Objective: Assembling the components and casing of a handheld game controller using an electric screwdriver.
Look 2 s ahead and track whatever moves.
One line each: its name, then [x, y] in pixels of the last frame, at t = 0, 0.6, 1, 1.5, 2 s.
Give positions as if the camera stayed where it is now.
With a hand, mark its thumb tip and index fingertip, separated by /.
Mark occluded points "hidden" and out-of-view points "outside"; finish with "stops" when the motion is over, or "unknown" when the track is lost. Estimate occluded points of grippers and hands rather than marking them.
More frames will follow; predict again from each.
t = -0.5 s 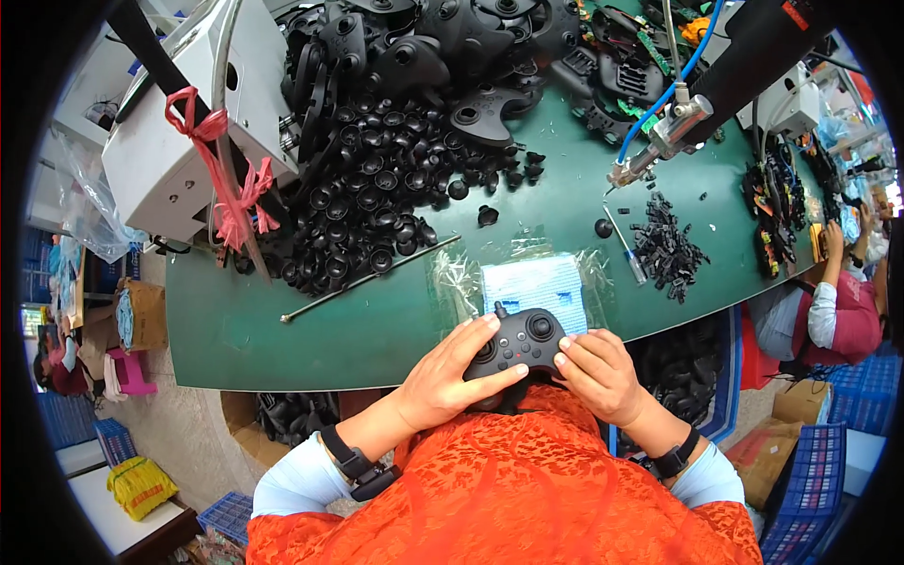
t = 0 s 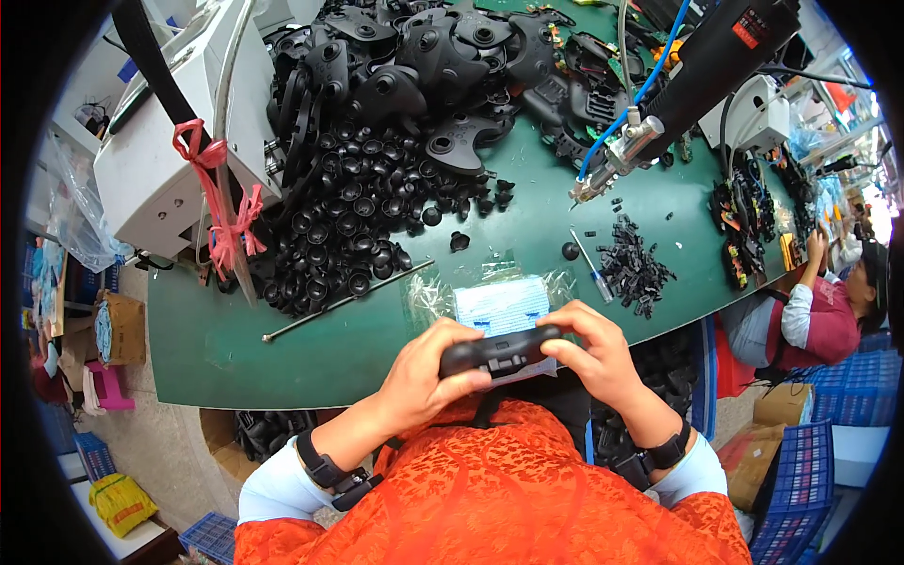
black game controller: [501, 352] [491, 321] [501, 336] stops
black electric screwdriver: [695, 82] [695, 82] [725, 95] [667, 105] [626, 87]
left hand: [489, 381]/[475, 336] [479, 284]/[457, 299] [497, 299]/[471, 304] [505, 304]/[475, 305] [499, 298]/[478, 300]
right hand: [545, 350]/[545, 326] [685, 149]/[700, 118] [708, 92]/[678, 12] [643, 80]/outside [544, 108]/[556, 35]

